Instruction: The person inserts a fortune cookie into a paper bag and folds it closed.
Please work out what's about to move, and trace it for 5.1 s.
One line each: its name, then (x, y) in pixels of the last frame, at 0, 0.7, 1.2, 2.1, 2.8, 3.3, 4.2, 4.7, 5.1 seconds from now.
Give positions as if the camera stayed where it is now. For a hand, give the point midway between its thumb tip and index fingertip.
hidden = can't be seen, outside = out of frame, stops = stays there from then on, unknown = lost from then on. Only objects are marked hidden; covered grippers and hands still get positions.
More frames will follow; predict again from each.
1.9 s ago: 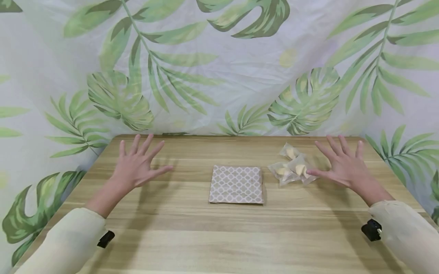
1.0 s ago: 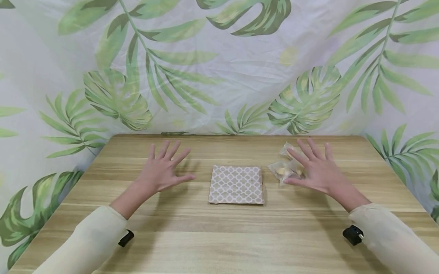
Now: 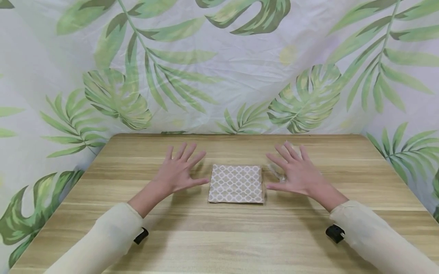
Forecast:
left hand: (198, 165) (214, 177) (213, 183) (206, 182) (213, 183) stops
right hand: (258, 169) (247, 174) (250, 181) (247, 180) (246, 180) (245, 180) (242, 177) stops

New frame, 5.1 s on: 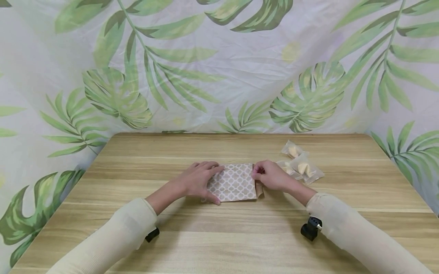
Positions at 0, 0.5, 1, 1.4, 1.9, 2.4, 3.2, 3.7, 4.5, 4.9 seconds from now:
right hand: (245, 176) (245, 174) (245, 176) (244, 178) (244, 175) (244, 173) (243, 175) (243, 176) (245, 170) (244, 166)

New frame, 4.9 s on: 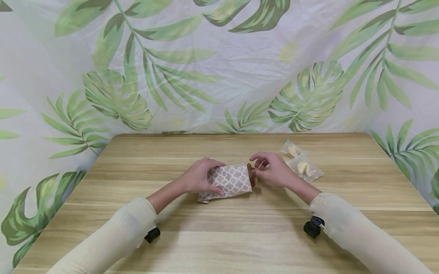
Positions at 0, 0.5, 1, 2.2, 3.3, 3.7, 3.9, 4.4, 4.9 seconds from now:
right hand: (244, 166) (253, 166) (262, 162) (275, 168) (273, 172) (273, 173) (274, 173) (272, 173) (270, 173)

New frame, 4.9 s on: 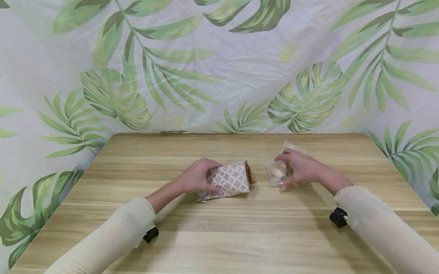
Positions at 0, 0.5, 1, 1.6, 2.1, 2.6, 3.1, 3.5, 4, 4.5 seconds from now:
wrapped fortune cookie: (277, 174) (276, 174) (275, 174) (274, 171) (270, 168) (265, 170) (262, 174) stops
right hand: (269, 173) (268, 175) (266, 176) (265, 173) (262, 170) (257, 173) (254, 175) stops

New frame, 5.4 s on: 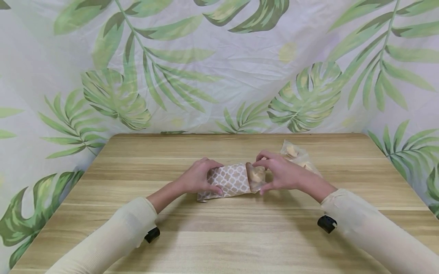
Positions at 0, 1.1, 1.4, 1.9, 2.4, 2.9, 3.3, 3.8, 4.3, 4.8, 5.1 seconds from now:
right hand: (247, 179) (245, 175) (242, 177) (244, 175) (242, 176) (242, 177) (241, 177) (255, 170) (276, 164) (288, 163) (294, 163)

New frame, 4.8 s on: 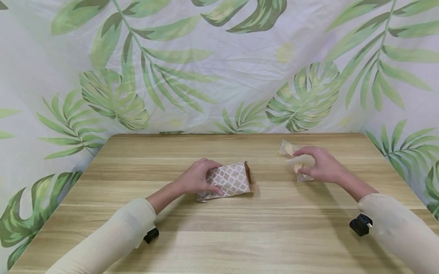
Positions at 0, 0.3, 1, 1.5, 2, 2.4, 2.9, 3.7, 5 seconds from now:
wrapped fortune cookie: (300, 168) (300, 168) (300, 168) (302, 169) (301, 169) (300, 170) (295, 171) (280, 170) (262, 170)
right hand: (286, 163) (292, 163) (294, 167) (294, 168) (293, 168) (292, 170) (289, 171) (273, 169) (256, 169)

